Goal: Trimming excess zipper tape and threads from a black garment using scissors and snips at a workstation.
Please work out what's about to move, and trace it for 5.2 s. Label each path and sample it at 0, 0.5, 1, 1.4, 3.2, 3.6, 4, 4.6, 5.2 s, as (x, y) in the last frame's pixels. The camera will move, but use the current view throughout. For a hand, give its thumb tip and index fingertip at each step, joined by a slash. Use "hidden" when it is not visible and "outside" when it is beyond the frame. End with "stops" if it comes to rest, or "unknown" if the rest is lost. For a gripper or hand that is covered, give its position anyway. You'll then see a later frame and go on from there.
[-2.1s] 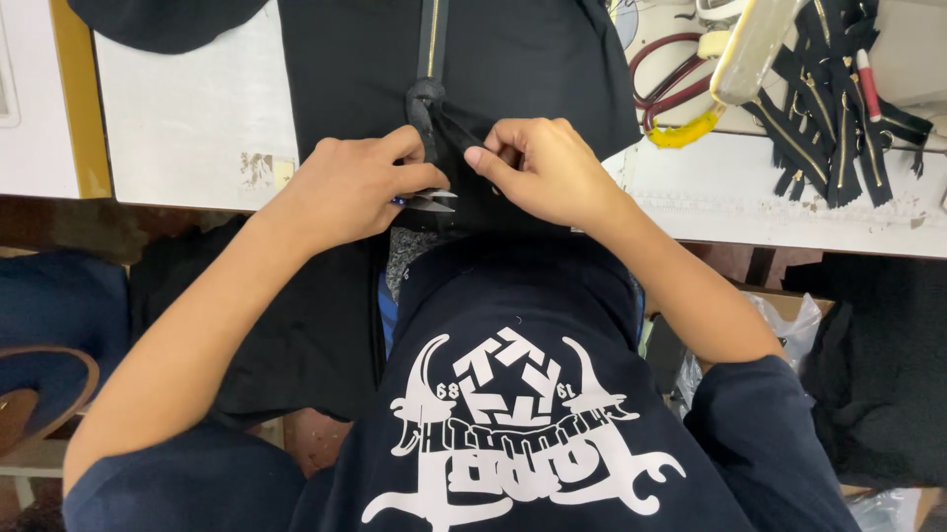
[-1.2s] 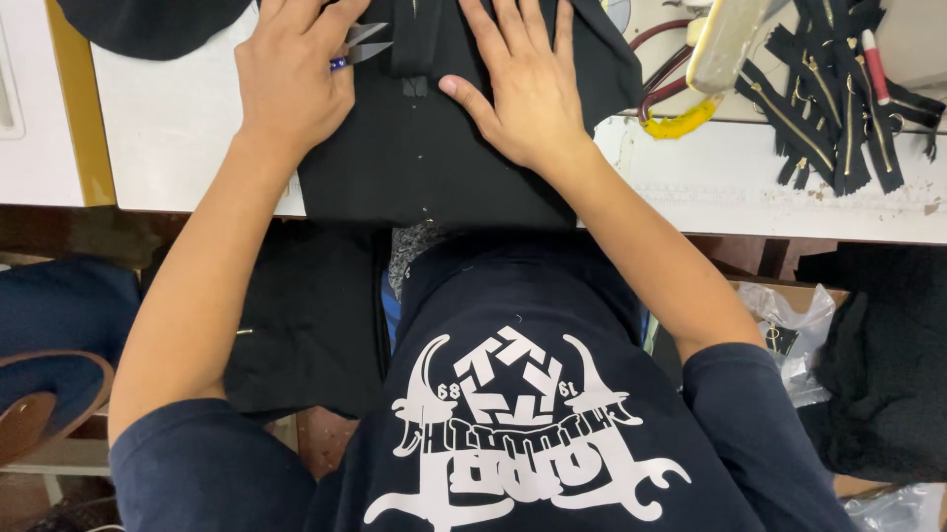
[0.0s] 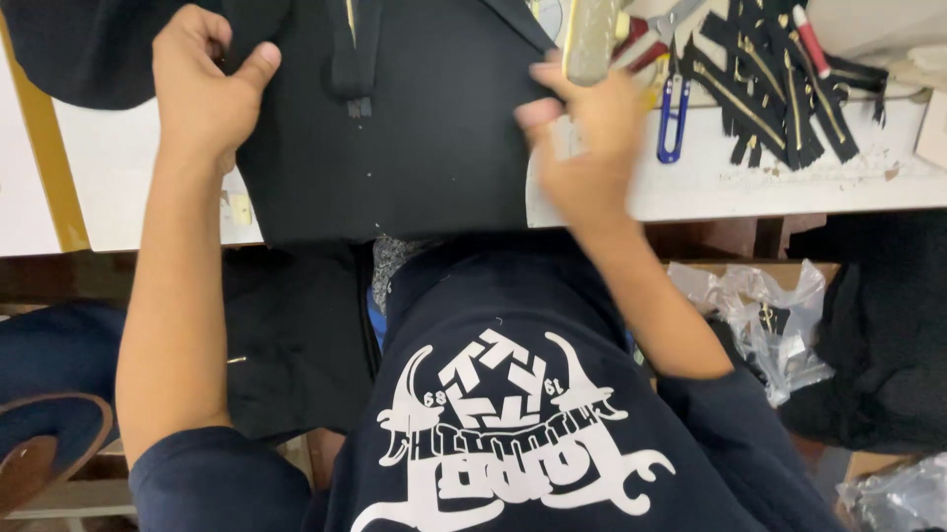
black garment with zipper: (355, 92) (340, 84) (323, 34) (323, 34) hidden (358, 151) (355, 154) (354, 149) (358, 145)
large scissors with red and yellow handles: (651, 38) (651, 38) (650, 59) (674, 30) (237, 207) (342, 343) (342, 334) (338, 305) (337, 295)
left hand: (270, 50)/(231, 48) (218, 48)/(162, 4) (601, 100)/(601, 80) (651, 71)/(642, 54) (303, 227)/(242, 217) (370, 373)/(364, 354) (381, 363)/(376, 334) (378, 332)/(375, 307) (378, 325)/(376, 301)
right hand: (533, 101)/(537, 73) (401, 181)/(398, 116) (673, 125)/(729, 86) (667, 129)/(689, 106) unknown

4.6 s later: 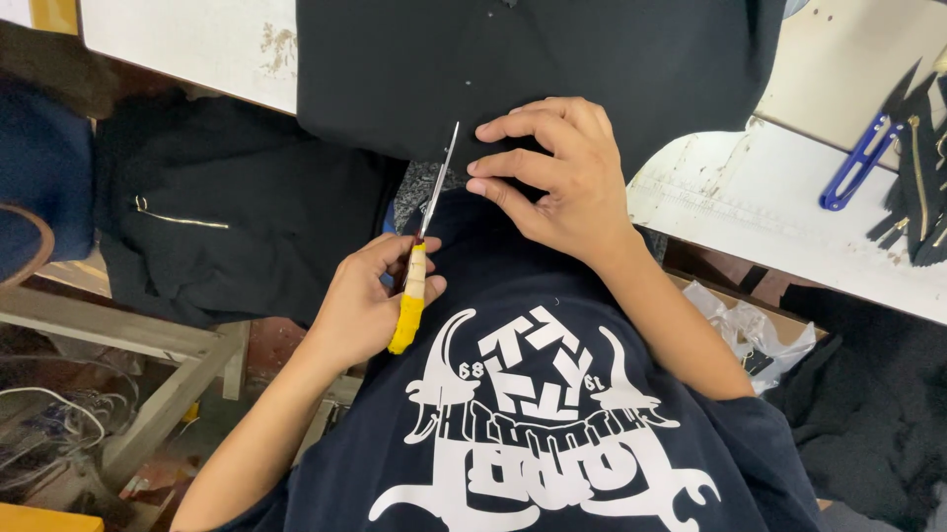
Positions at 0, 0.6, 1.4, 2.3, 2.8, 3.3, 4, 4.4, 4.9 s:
black garment with zipper: (518, 59) (524, 56) (532, 54) (539, 56) (535, 39) (535, 27) (537, 23) (529, 62) (529, 62)
large scissors with red and yellow handles: (420, 244) (425, 233) (440, 204) (449, 185) (456, 166) (460, 152) (465, 144) (390, 141) (373, 73)
left hand: (442, 281)/(442, 248) (447, 275)/(447, 243) (459, 252)/(457, 222) (466, 232)/(467, 218) (469, 226)/(462, 212) (467, 220)/(468, 205) (477, 214)/(473, 204) (409, 209)/(393, 189) (392, 130)/(366, 90)
right hand: (467, 173)/(474, 171) (467, 177)/(474, 175) (472, 183)/(479, 180) (481, 190)/(482, 186) (479, 196)/(489, 196) (481, 197)/(490, 195) (484, 198)/(491, 196) (631, 81)/(674, 8) (618, 76)/(631, 37)

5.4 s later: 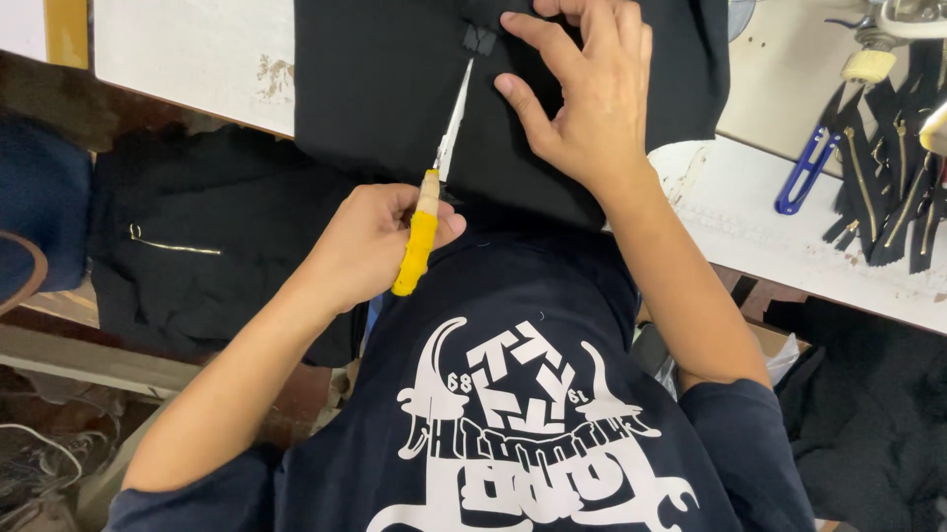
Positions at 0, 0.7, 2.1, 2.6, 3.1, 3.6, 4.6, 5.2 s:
black garment with zipper: (496, 89) (493, 83) outside outside outside outside outside outside
blue thread snips: (809, 158) (809, 158) (809, 158) (834, 190) (866, 231) (320, 39) (502, 50) (560, 101)
large scissors with red and yellow handles: (435, 174) (446, 164) (782, 241) (848, 85) stops
left hand: (463, 219)/(454, 234) (477, 207)/(465, 222) (727, 263)/(729, 212) (877, 169)/(880, 136) (791, 243)/(872, 190) (321, 67)/(287, 74) (574, 60)/outside (594, 84)/(611, 84)
right hand: (498, 69)/(510, 20) (498, 71)/(510, 20) (519, 74)/(531, 23) (532, 83)/(545, 38) (538, 83)/(547, 34) (481, 16)/outside (708, 80)/(654, 50) (717, 121)/(672, 104)

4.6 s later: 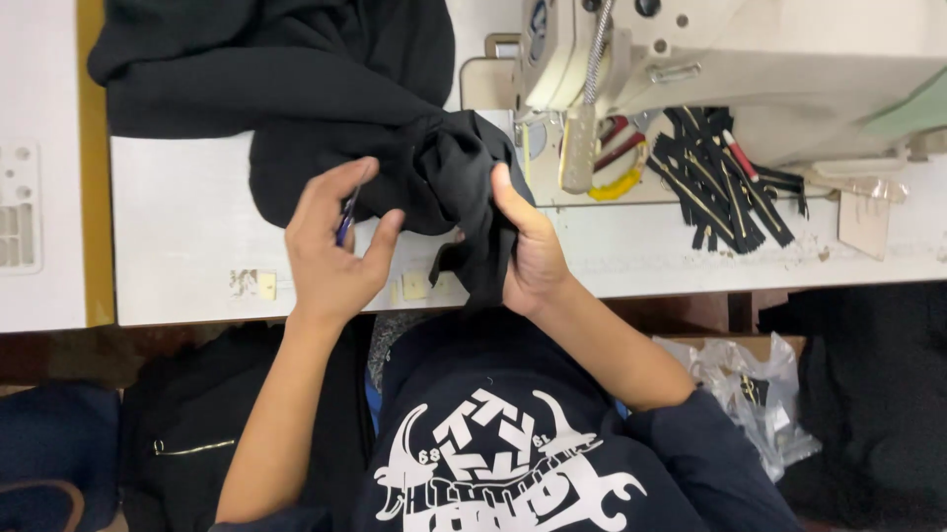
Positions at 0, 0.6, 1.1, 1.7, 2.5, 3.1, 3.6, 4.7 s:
black garment with zipper: (340, 118) (358, 122) (365, 119) (370, 125) stops
blue thread snips: (348, 216) (406, 227) (425, 199) (458, 253) (438, 178) (454, 243) stops
left hand: (393, 205)/(372, 172) (422, 211)/(426, 208) (433, 189)/(432, 153) (482, 249)/(463, 232) (458, 193)/(436, 152) (468, 238)/(456, 228) (470, 235)/(461, 226) (467, 234)/(455, 221)
right hand: (494, 183)/(459, 178) (502, 205)/(482, 203) (495, 184)/(501, 159) (503, 204)/(519, 171) (492, 202)/(497, 177) (488, 205)/(503, 171) stops

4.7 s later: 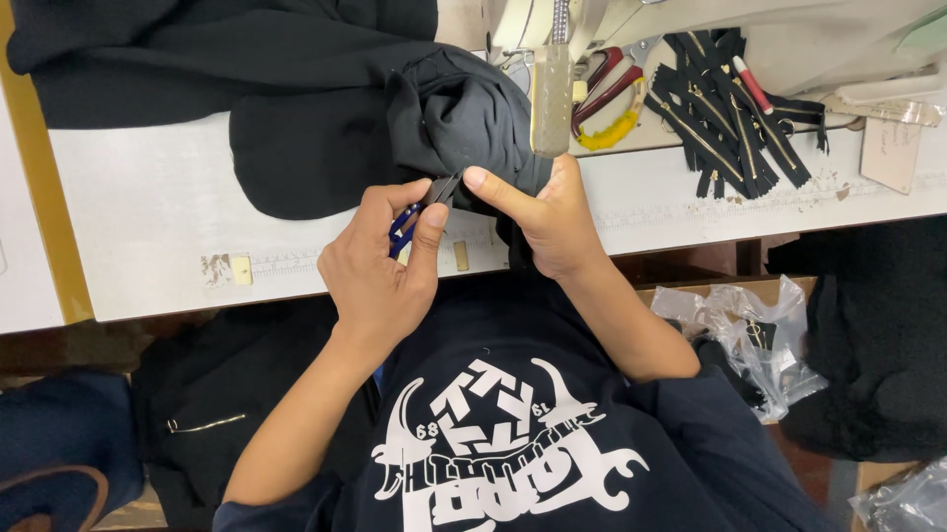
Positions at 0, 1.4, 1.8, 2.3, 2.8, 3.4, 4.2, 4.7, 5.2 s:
black garment with zipper: (311, 89) (307, 91) (310, 90) (308, 91) (304, 89) (305, 90) (300, 93) (292, 92) (290, 92)
blue thread snips: (419, 216) (417, 215) (415, 214) (415, 214) (411, 210) (411, 206) (415, 209) (407, 201) (404, 197)
left hand: (437, 205)/(424, 190) (434, 202)/(427, 186) (438, 205)/(425, 189) (440, 206)/(426, 190) (432, 193)/(429, 178) (429, 188)/(432, 175) (434, 206)/(415, 173) (425, 196)/(409, 164) (419, 192)/(409, 164)
right hand: (465, 166)/(474, 131) (469, 168)/(478, 140) (468, 171)/(479, 144) (463, 169)/(473, 141) (463, 168)/(473, 143) (457, 161)/(465, 140) (445, 159)/(445, 145) (433, 158)/(438, 148) (430, 154)/(432, 143)

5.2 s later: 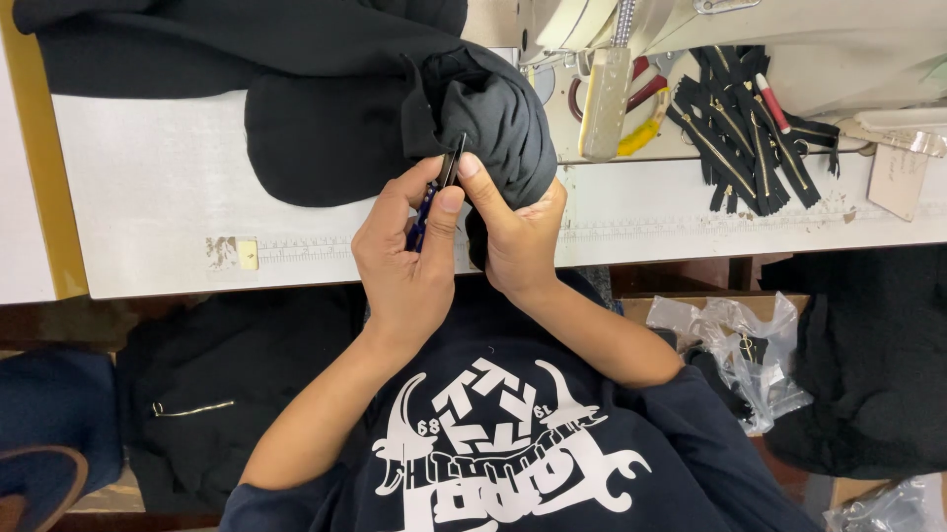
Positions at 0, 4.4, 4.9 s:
left hand: (450, 189)/(442, 159) (755, 425)/(766, 447) unknown
right hand: (465, 151)/(467, 140) (711, 464)/(693, 445) (700, 453)/(683, 439)

